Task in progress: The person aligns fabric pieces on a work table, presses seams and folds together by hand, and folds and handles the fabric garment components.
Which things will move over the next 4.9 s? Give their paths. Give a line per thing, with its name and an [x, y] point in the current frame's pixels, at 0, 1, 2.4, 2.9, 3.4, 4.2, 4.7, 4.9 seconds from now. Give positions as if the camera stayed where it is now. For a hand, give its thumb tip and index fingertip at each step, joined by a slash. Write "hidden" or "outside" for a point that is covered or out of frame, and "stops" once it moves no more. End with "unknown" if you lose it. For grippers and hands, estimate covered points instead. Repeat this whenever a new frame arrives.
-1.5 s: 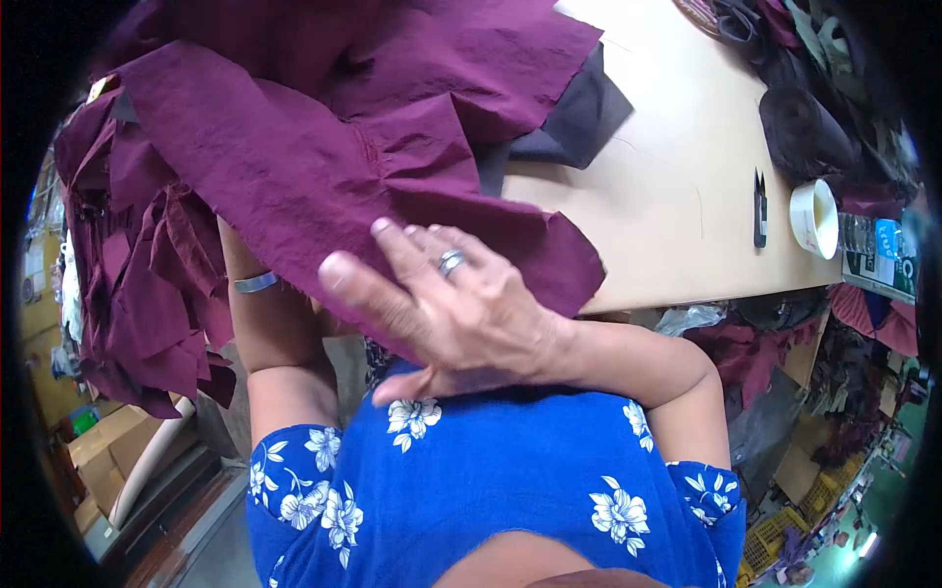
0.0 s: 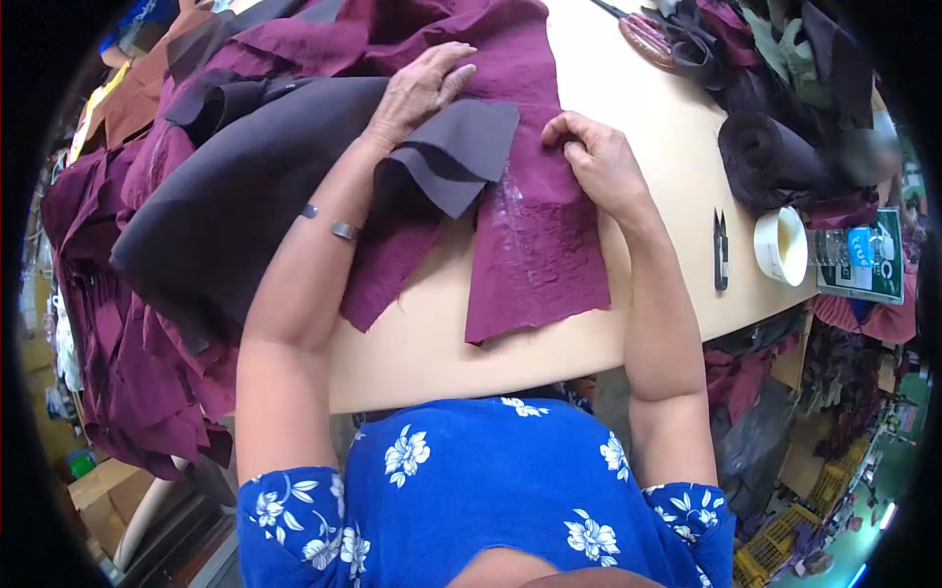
maroon garment piece with dark lining: [442, 154] [450, 110] [446, 130] [424, 132] [423, 131] [459, 133] stops
left hand: [478, 79]/[474, 50] [383, 89]/[377, 80] [447, 197]/[465, 181] [473, 193]/[486, 168] [484, 203]/[480, 157] [499, 198]/[511, 176] [382, 120]/[400, 110] [510, 244]/[526, 237]
right hand: [569, 145]/[545, 135] [561, 139]/[548, 125] [580, 120]/[587, 111] [544, 118]/[568, 135] [532, 128]/[547, 83] [557, 122]/[547, 82] [546, 135]/[529, 87] [543, 137]/[524, 88]

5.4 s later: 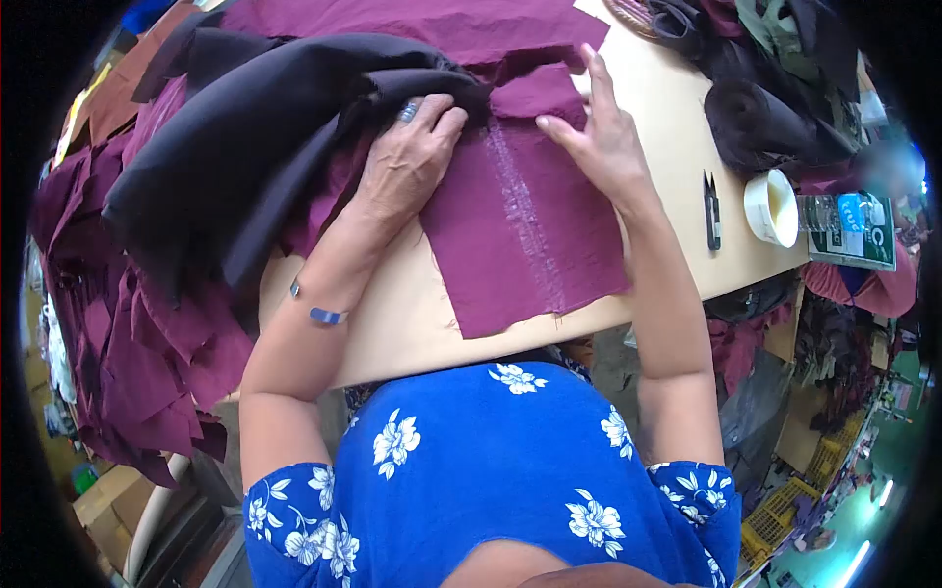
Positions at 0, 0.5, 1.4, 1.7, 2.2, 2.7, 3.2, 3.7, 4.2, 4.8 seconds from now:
maroon garment piece with dark lining: [442, 88] [481, 127] [503, 92] [501, 100] [500, 114] [497, 127] [495, 141] [493, 147] [493, 148] [488, 142]
left hand: [451, 138]/[464, 119] [480, 219]/[508, 203] [522, 183]/[532, 166] [533, 198]/[544, 187] [545, 217]/[560, 205] [546, 226]/[557, 223] [562, 239]/[573, 234] [563, 252]/[581, 250] [559, 262]/[576, 266] [565, 282]/[592, 291]
right hand: [549, 120]/[584, 51] [582, 164]/[601, 99] [576, 186]/[575, 135] [576, 186]/[576, 135] [580, 188]/[580, 137] [584, 188]/[576, 135] [578, 190]/[574, 134] stops

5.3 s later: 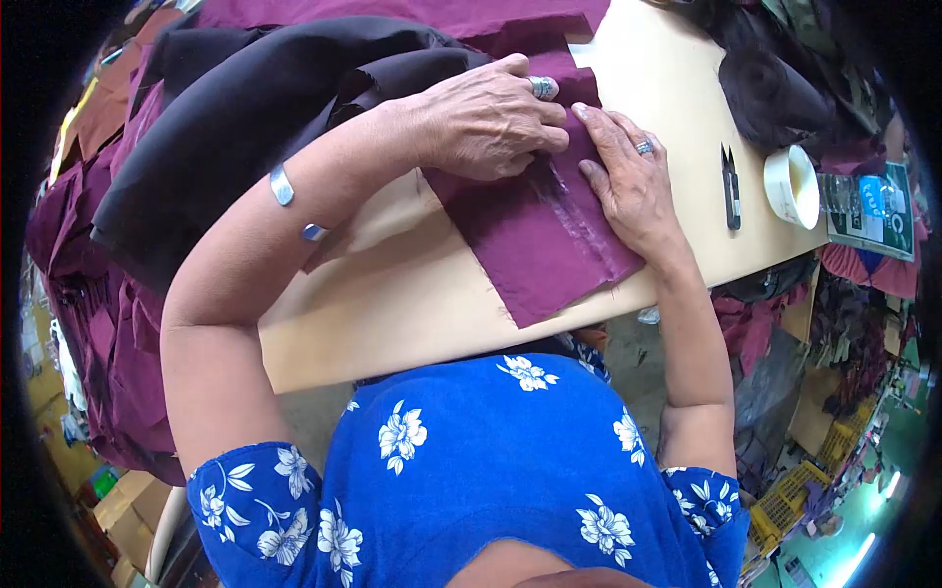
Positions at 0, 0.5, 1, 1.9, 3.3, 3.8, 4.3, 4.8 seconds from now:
maroon garment piece with dark lining: [449, 59] [420, 74] [411, 63] [463, 139] [476, 107] [478, 109] [469, 95] [462, 106]
left hand: [529, 161]/[536, 146] [533, 153]/[534, 147] [518, 139]/[515, 130] [488, 114]/[489, 108] [455, 32]/[479, 10] [515, 237]/[541, 215] [451, 136]/[450, 93] [507, 214]/[548, 201]
right hand: [585, 161]/[579, 107] [588, 167]/[582, 115] [587, 165]/[582, 112] [581, 165]/[575, 112] [578, 173]/[553, 132] [601, 168]/[636, 90] [602, 166]/[618, 100] [597, 168]/[615, 102]

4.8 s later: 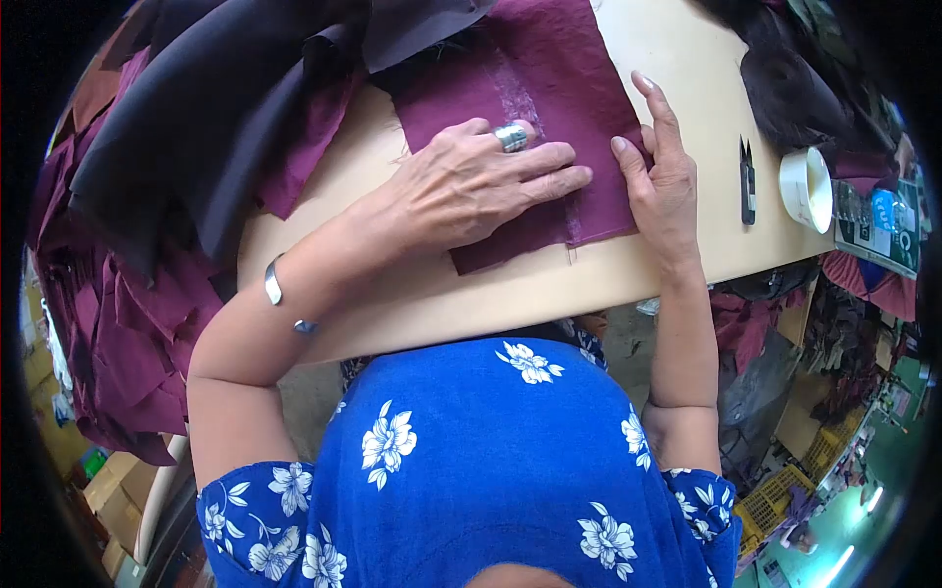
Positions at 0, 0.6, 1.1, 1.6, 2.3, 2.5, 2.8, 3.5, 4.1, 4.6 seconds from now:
maroon garment piece with dark lining: [471, 66] [467, 78] [467, 82] [467, 84] [467, 72] [468, 69] [473, 69] [479, 62] [490, 110] [493, 91]
left hand: [513, 185]/[559, 174] [506, 228]/[544, 205] [509, 244]/[559, 227] [507, 259]/[565, 245] [503, 208]/[553, 182] [495, 175]/[539, 147] [494, 182]/[534, 149] [485, 137]/[525, 113] [509, 209]/[543, 182] [489, 164]/[530, 138]
right hand: [613, 144]/[638, 76] [614, 152]/[633, 83] [614, 151]/[628, 92] [614, 150]/[625, 95] [617, 150]/[619, 80] [597, 111]/[623, 40] [602, 117]/[619, 44] [590, 93]/[612, 34] [609, 143]/[609, 71] [588, 104]/[586, 78]

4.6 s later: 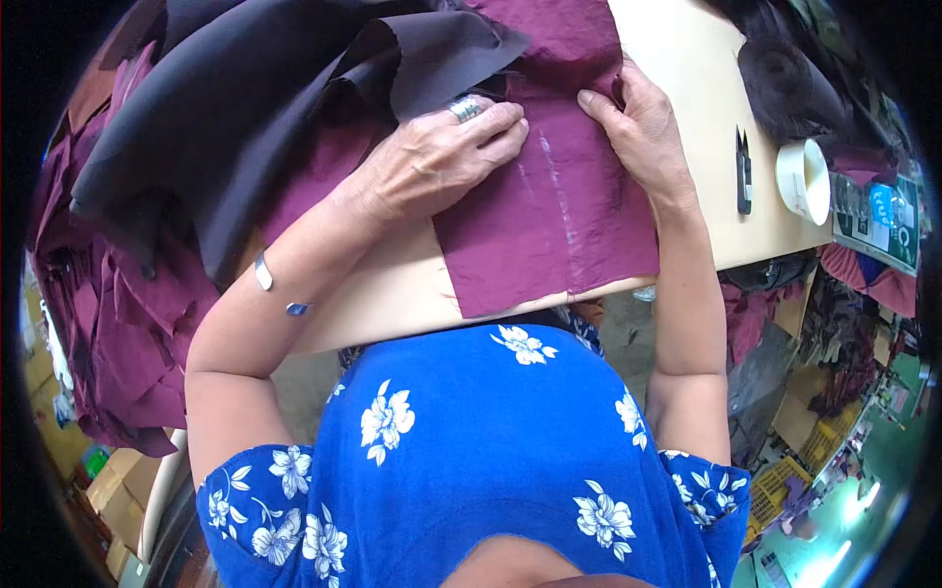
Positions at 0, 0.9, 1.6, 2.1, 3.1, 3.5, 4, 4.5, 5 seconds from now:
maroon garment piece with dark lining: [486, 81] [482, 67] [459, 93] [455, 85] [444, 84] [443, 82] [442, 88] [474, 101] [438, 82]
left hand: [481, 152]/[523, 127] [470, 128]/[510, 118] [465, 17]/[465, 9] [477, 14]/[474, 3] [482, 9]/[470, 0] [485, 10]/outside [511, 50]/[467, 5] [501, 29]/[510, 17] [477, 151]/[481, 137]
right hand: [581, 93]/[579, 67] [579, 78]/[581, 46] [535, 126]/[509, 98] [535, 126]/[499, 92] [530, 136]/[479, 95] [526, 127]/[476, 74] [537, 128]/[502, 83] [558, 306]/[545, 267] [575, 335]/[555, 324]

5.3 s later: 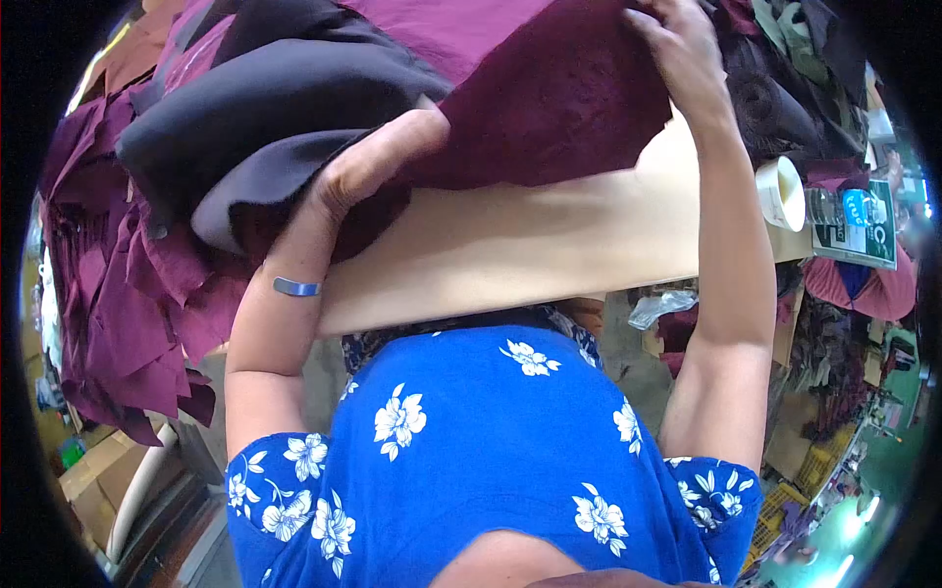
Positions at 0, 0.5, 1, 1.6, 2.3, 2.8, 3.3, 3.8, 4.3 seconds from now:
maroon garment piece with dark lining: [464, 81] [443, 80] [466, 94] [411, 73] [404, 74] [438, 104] [450, 115] [461, 125] [445, 119]
left hand: [450, 116]/[489, 131] [483, 106]/[493, 114] [503, 157]/[495, 107] [440, 82]/[447, 75] [456, 106]/[455, 88] [476, 212]/[473, 176] [492, 232]/[485, 157] [494, 210]/[497, 173] [485, 201]/[493, 169]
right hand: [628, 18]/outside [568, 31]/[562, 8] [577, 28]/[570, 5] [530, 64]/[553, 14] [474, 111]/[489, 46] [591, 31]/[584, 19] [624, 12]/outside [622, 73]/outside [564, 70]/[575, 25]

